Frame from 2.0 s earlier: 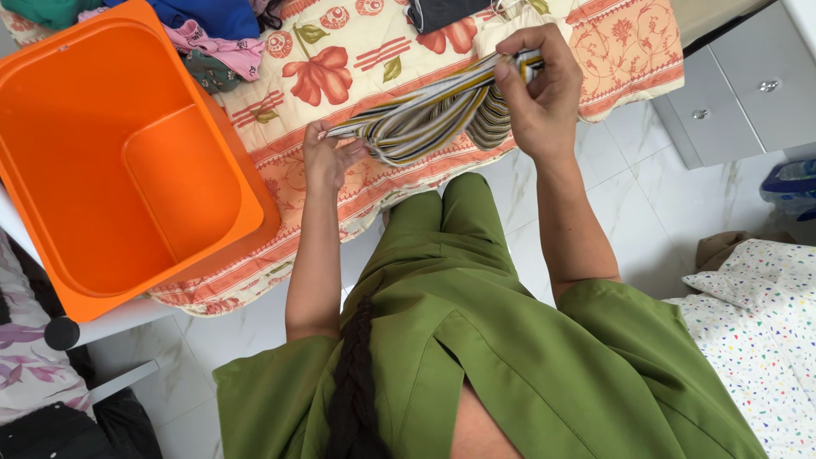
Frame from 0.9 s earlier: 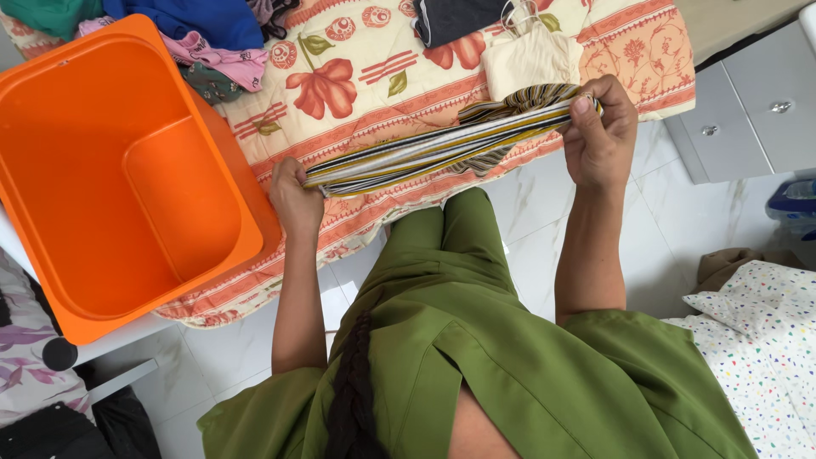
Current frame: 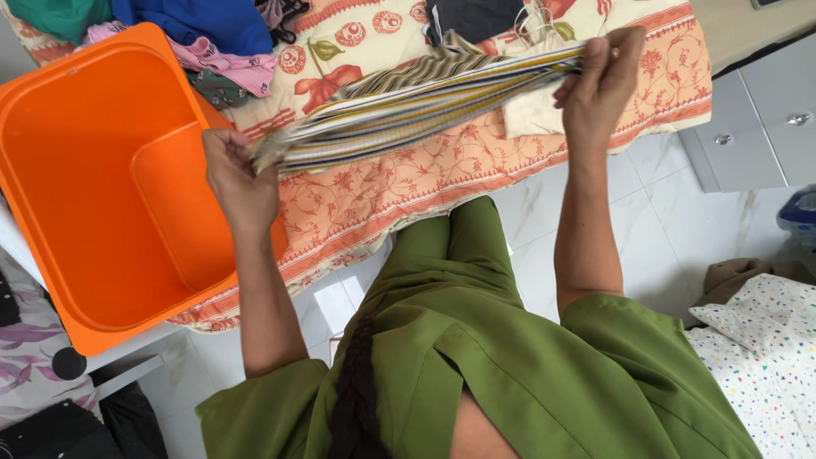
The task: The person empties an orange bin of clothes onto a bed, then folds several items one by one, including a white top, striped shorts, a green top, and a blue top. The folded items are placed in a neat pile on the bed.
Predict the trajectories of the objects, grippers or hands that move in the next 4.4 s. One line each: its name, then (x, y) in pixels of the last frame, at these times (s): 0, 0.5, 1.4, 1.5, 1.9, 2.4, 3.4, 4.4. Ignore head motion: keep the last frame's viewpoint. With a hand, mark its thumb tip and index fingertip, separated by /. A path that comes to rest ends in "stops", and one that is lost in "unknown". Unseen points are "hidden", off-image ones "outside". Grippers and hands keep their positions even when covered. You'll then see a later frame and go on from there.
striped top: (414, 105) (416, 136) (387, 139) (390, 140) (386, 144) (378, 145) (399, 135) (365, 34)
left hand: (267, 153)/(242, 141) (273, 138)/(258, 129) (382, 225)/(378, 218) (368, 169)/(365, 159) (351, 87)/(324, 57) (330, 88)/(334, 88) (323, 198)/(312, 192) (187, 83)/(174, 78)
right hand: (601, 37)/(598, 49) (554, 63)/(568, 59) (497, 126)/(502, 127) (485, 136)/(500, 136) (467, 148)/(469, 142) (459, 155)/(456, 145) (483, 150)/(474, 146) (540, 14)/outside

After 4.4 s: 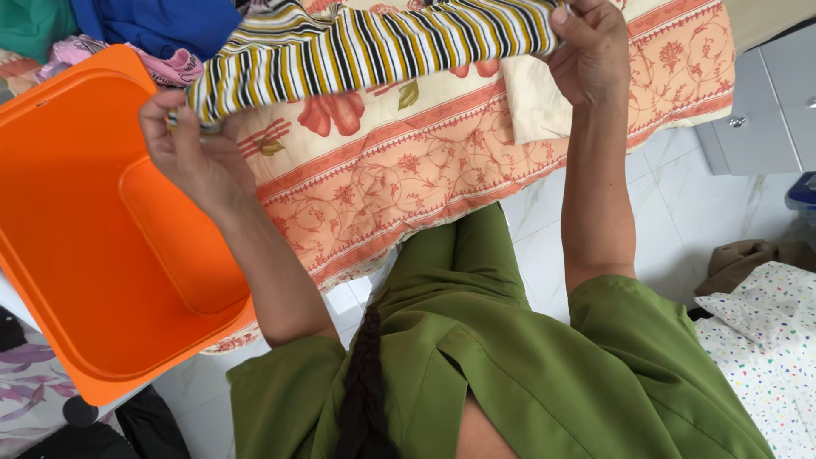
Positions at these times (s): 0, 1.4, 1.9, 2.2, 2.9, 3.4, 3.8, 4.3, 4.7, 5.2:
striped top: (376, 51) (392, 170) (403, 175) (403, 170) (377, 175) (356, 160) (362, 166) (404, 154) (482, 135) (512, 99)
left hand: (196, 115)/(183, 110) (321, 112)/(312, 104) (329, 191)/(322, 183) (338, 199)/(335, 187) (364, 186)/(364, 163) (330, 174)/(319, 166) (333, 185)/(317, 171) (352, 155)/(383, 148) (436, 108)/(463, 106) (480, 88)/(474, 69)
right hand: (559, 16)/outside (446, 81)/(454, 68) (484, 136)/(484, 131) (480, 147)/(496, 139) (401, 161)/(402, 130) (351, 176)/(348, 148) (385, 164)/(394, 140) (410, 188)/(411, 175) (536, 154)/(524, 134) (546, 122)/(558, 112)

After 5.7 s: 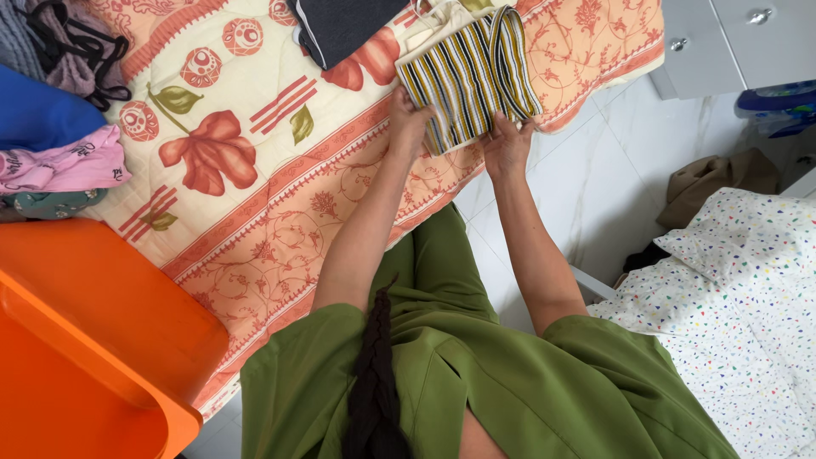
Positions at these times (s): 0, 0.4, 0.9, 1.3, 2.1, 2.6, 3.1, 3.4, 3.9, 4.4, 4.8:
striped top: (467, 79) (464, 101) (456, 88) (458, 91) (501, 81) stops
teal green pants: outside outside outside outside outside outside outside outside outside (229, 237) (299, 177)
left hand: (433, 105)/(419, 82) (369, 117)/(407, 110) (437, 140)/(433, 130) (452, 156)/(443, 149) (248, 137)/(240, 135) (111, 102)/(105, 105) (128, 146)/(125, 147) (18, 168)/(18, 149) (120, 194)/(88, 151) (122, 311)/(147, 199) (274, 210)/(267, 189)
right hand: (500, 118)/(520, 107) (491, 99)/(507, 63) (496, 86)/(507, 53) (515, 83)/(521, 56) (244, 135)/(226, 131) (63, 66)/(41, 18) outside outside (182, 61)/(166, 21) (296, 108)/(288, 99) (368, 213)/(362, 193)

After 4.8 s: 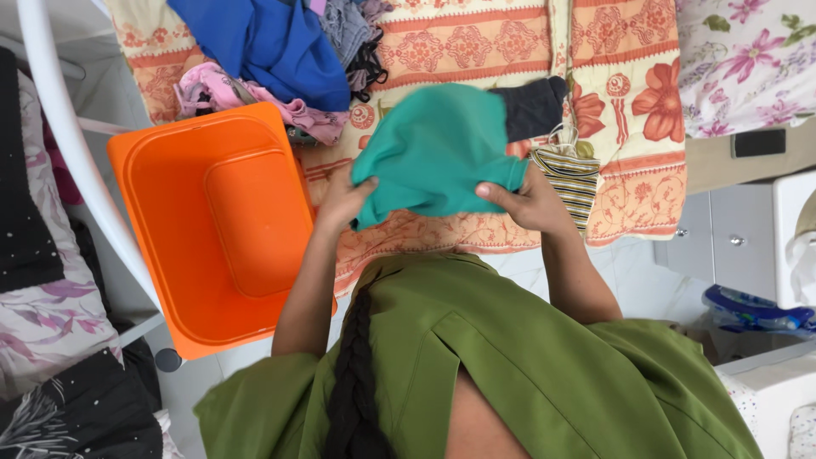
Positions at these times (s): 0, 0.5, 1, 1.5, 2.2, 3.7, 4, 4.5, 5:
teal green pants: (436, 153) (444, 145) (413, 97) (400, 132) (401, 147) (403, 183) (402, 156) stops
left hand: (378, 179)/(376, 164) (378, 99)/(363, 97) (363, 159)/(349, 154) (385, 198)/(370, 190) (383, 218)/(378, 218) (380, 282)/(380, 270) (359, 149)/(355, 143) (358, 145)/(347, 138) (372, 151)/(368, 153)
right hand: (479, 191)/(475, 179) (525, 83)/(524, 81) (476, 137)/(477, 137) (450, 182)/(458, 177) (467, 201)/(467, 201) (473, 259)/(468, 247) (469, 124)/(467, 118) (439, 127)/(443, 115) (442, 132)/(439, 124)

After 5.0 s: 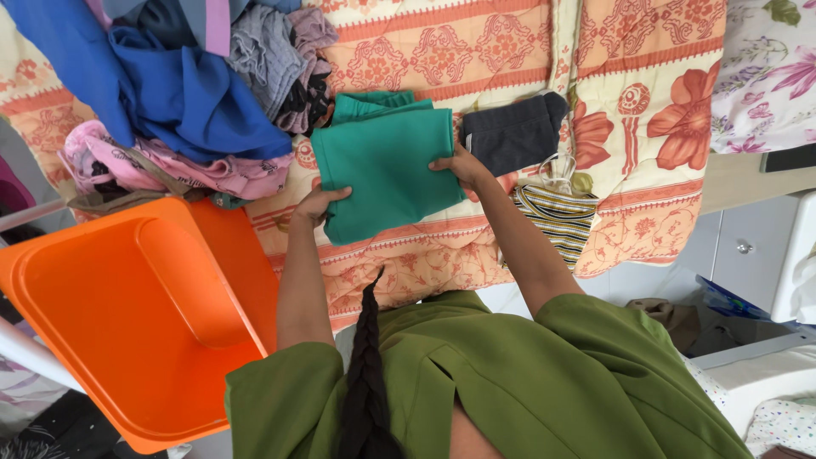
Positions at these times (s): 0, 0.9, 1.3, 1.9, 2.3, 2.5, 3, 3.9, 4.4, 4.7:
teal green pants: (386, 168) (500, 33) (507, 45) stops
royal blue garment: (179, 99) (179, 99) (179, 99) (179, 99) (126, 101) (86, 137) (290, 205) (418, 264) (396, 272) (388, 298)
left hand: (351, 189)/(348, 181) (444, 55)/(418, 13) (360, 102)/(351, 79) (254, 172)/(241, 159) (205, 168)/(149, 161) (159, 148)/(98, 141) (103, 219)/(97, 232) (348, 373)/(378, 355) (298, 302)/(277, 284) (398, 357)/(377, 319)
right hand: (432, 166)/(429, 148) (580, 23)/outside (412, 113)/(407, 91) (235, 145)/(237, 97) (120, 146)/(122, 136) (38, 191)/(29, 177) (437, 182)/(385, 156) (413, 251)/(405, 242) (466, 197)/(468, 186) (406, 331)/(379, 310)

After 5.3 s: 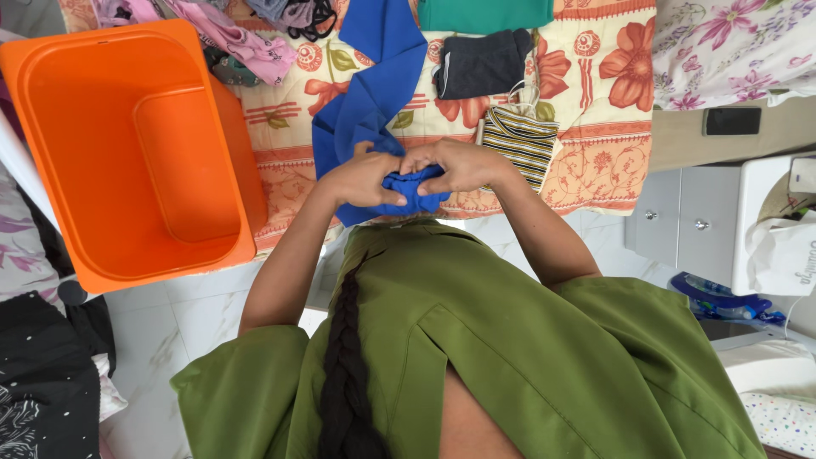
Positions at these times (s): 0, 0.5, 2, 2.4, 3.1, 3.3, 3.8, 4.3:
royal blue garment: (376, 128) (386, 106) (320, 139) (341, 70) (324, 112) (328, 125) (318, 87) (368, 102)
left hand: (402, 203)/(404, 176) (319, 41)/(314, 19) (253, 177)/(176, 145) (241, 148)/(156, 83) (195, 88)/(129, 64) (226, 132)/(132, 77) (306, 129)/(276, 106) (215, 126)/(264, 87)
right hand: (424, 194)/(407, 173) (455, 59)/(462, 37) (362, 90)/(350, 92) outside (491, 54)/(483, 42) (507, 33)/(502, 20) (491, 25)/(478, 18) (500, 84)/(548, 1)

